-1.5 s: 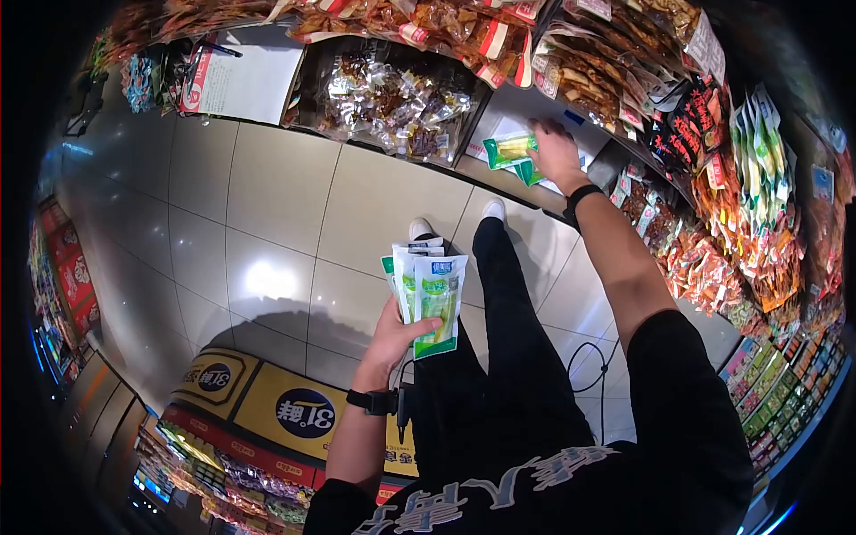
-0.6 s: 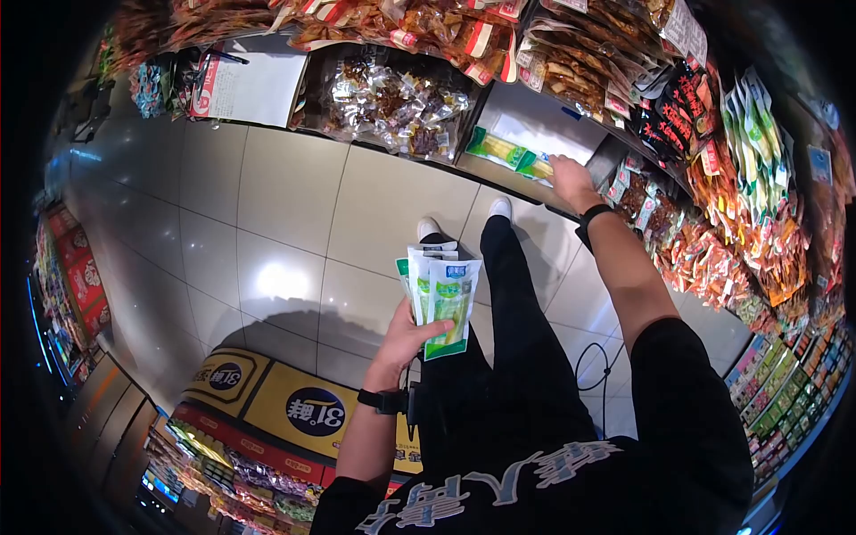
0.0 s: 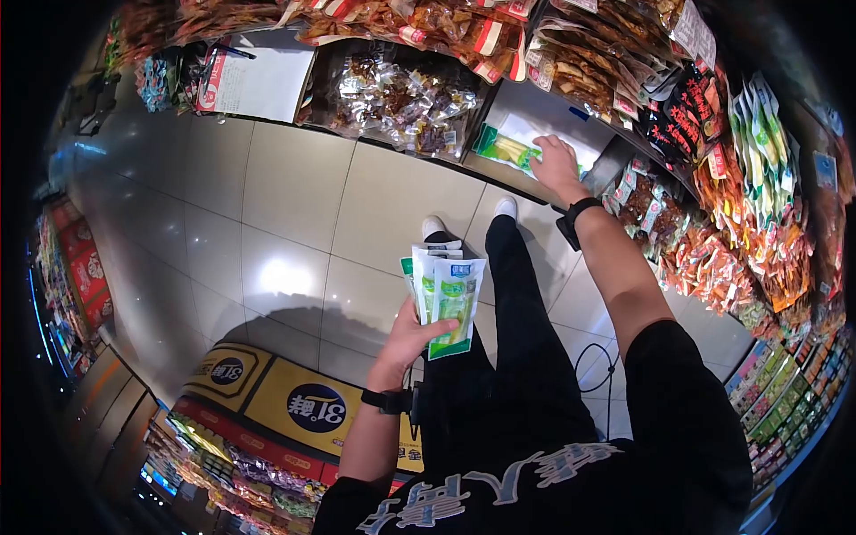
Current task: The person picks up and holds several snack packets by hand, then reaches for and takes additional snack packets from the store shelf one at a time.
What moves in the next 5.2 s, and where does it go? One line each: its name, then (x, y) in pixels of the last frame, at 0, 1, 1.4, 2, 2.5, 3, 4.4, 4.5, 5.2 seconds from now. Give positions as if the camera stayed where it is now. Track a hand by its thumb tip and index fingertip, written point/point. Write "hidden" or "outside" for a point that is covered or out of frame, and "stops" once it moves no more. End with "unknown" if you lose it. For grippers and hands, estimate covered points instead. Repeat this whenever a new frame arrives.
green and white snack packet: (453, 306) (460, 295) (472, 280) (508, 155) (512, 153) stops
green and white snack packet: (425, 290) (431, 280) (442, 273) (427, 274) (432, 279) (434, 281) (437, 281) (441, 279) (492, 259)
green snack packet: (411, 278) (415, 271) (415, 266) (404, 276) (408, 276) (410, 278) (413, 278) (416, 276) (459, 268)
left hand: (456, 324)/(447, 288) (463, 311)/(453, 280) (449, 287)/(438, 265) (448, 293)/(439, 277) (450, 297)/(440, 280) (453, 300)/(443, 283) (457, 300)/(446, 284) (460, 297)/(449, 281) (469, 280)/(464, 261)
right hand: (533, 158)/(536, 142) (523, 191)/(525, 186) (468, 280)/(459, 266) (513, 165)/(515, 147) (527, 168)/(539, 148) (515, 174)/(516, 158) (518, 158)/(527, 136) (502, 185)/(515, 164) (498, 256)/(491, 235)

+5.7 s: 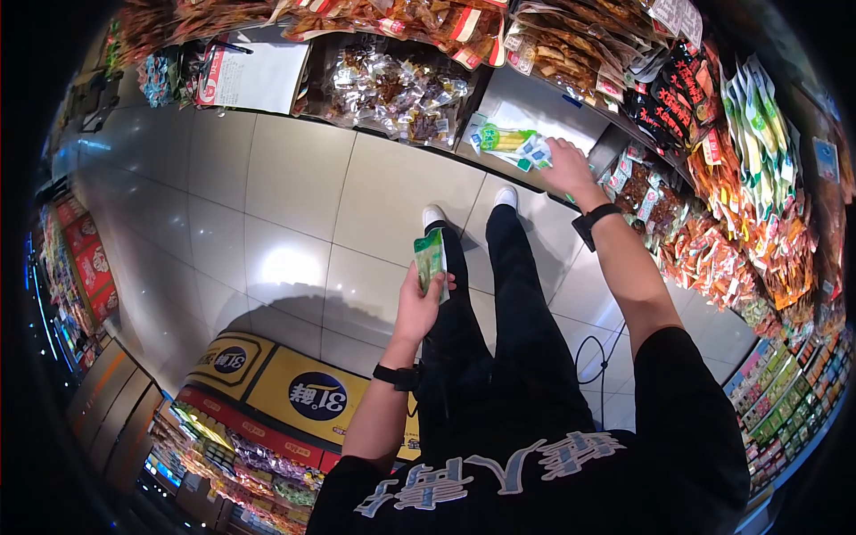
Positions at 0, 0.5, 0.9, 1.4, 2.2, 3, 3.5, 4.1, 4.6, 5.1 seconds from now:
right hand: (547, 169)/(550, 145) (546, 166)/(560, 147) (539, 154)/(543, 139) (533, 151)/(535, 145) (515, 154)/(520, 130) (545, 164)/(550, 150) (556, 142)/(572, 137) (552, 157)/(567, 139) (561, 149)/(568, 128) (552, 152)/(551, 131)

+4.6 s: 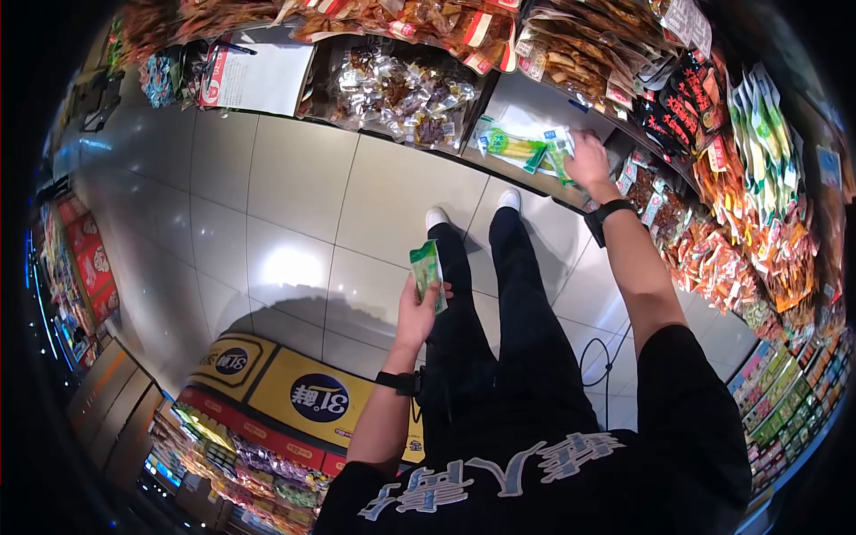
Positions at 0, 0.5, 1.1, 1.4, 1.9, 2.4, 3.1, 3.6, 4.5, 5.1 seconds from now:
green and white snack packet: (562, 155) (555, 152) (558, 146) (552, 153) (558, 169) (567, 175) stops
green snack packet: (428, 276) (426, 277) (430, 278) (429, 278) (428, 276) (452, 253) (508, 148) (518, 152) stops
left hand: (435, 282)/(436, 271) (434, 284)/(433, 272) (437, 283)/(438, 274) (437, 283)/(438, 274) (436, 282)/(435, 271) (446, 260)/(451, 243) (447, 290)/(444, 274) (456, 325)/(452, 300) (467, 121)/(475, 91) (577, 162)/(566, 128)
right hand: (567, 154)/(574, 132) (558, 156)/(557, 136) (552, 166)/(556, 145) (557, 149)/(555, 137) (561, 161)/(553, 154) (459, 274)/(461, 259) (520, 162)/(527, 147) (563, 201)/(561, 178) (784, 169)/(800, 128) (778, 142)/(784, 133)

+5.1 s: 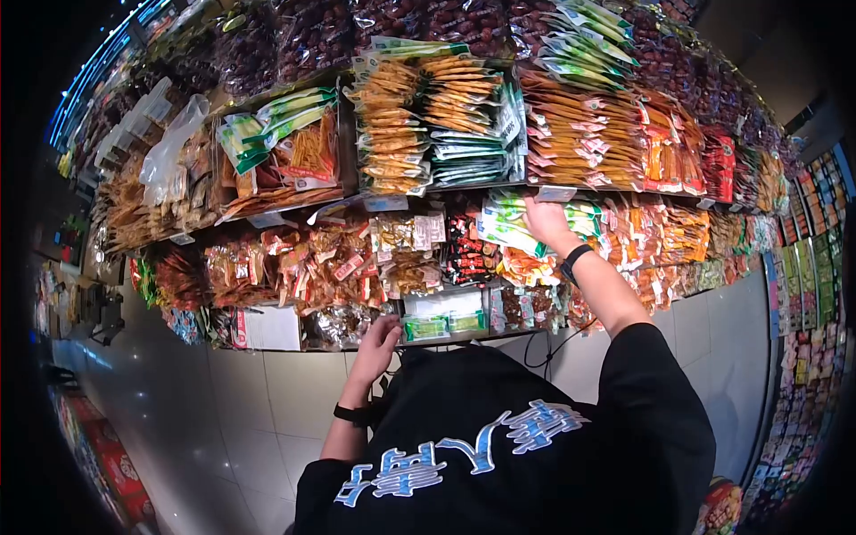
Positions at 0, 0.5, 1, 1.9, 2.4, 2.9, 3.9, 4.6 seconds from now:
bunch of green and white snack packets: (519, 221) (519, 266) (447, 346) (373, 401) (384, 390) (398, 379) (402, 380) (400, 390)
left hand: (398, 330)/(397, 319) (479, 322)/(476, 308) (449, 361)/(442, 344) (382, 408)/(378, 391) (392, 402)/(388, 384) (402, 391)/(398, 373) (404, 391)/(402, 374) (401, 396)/(398, 385)
right hand: (527, 217)/(531, 204) (526, 284)/(517, 258) (463, 362)/(455, 334) (395, 410)/(389, 390) (403, 395)/(397, 385) (412, 384)/(407, 377) (415, 383)/(408, 369) (409, 390)/(405, 382)

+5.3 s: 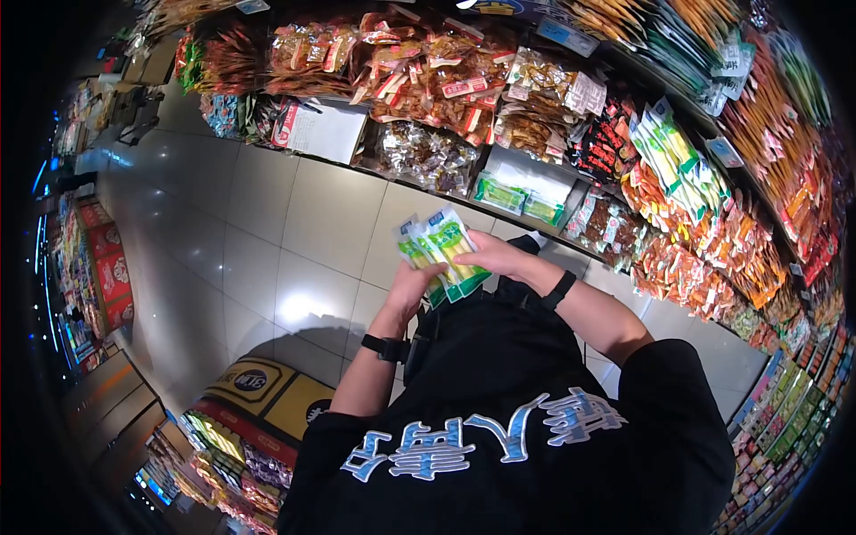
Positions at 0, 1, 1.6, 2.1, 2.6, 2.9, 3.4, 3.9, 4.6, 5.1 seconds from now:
bunch of green and white snack packets: (441, 255) (411, 292) (432, 261) (426, 276) (445, 241) (457, 234) (459, 237) (458, 216) (441, 243) (440, 242)
left hand: (445, 266)/(440, 249) (418, 286)/(421, 286) (437, 259)/(439, 257) (431, 275)/(433, 275) (448, 240)/(449, 242) (461, 233)/(463, 232) (463, 235)/(466, 232) (467, 217)/(467, 211) (450, 246)/(448, 241) (450, 245)/(447, 241)
right hand: (453, 260)/(449, 248) (514, 174)/(517, 166) (445, 246)/(436, 241) (503, 179)/(514, 172) (508, 185)/(511, 165) (517, 183)/(513, 167) (522, 183)/(525, 177) (473, 216)/(476, 202) (499, 203)/(505, 179) (492, 193)/(501, 172)

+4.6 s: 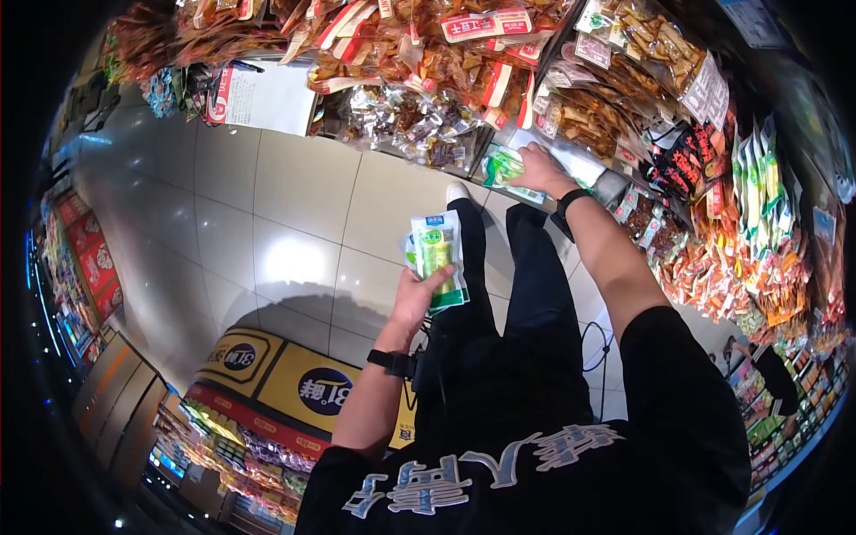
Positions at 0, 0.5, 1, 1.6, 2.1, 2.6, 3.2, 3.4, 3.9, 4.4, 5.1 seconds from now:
right hand: (514, 184)/(522, 151) (506, 172)/(520, 144) (508, 187)/(509, 158) (495, 173)/(509, 146) (561, 198)/(570, 167) (569, 204)/(566, 185) (557, 198)/(561, 179) (562, 201)/(566, 182) (566, 221)/(564, 197) (555, 207)/(568, 177) (538, 194)/(557, 175)

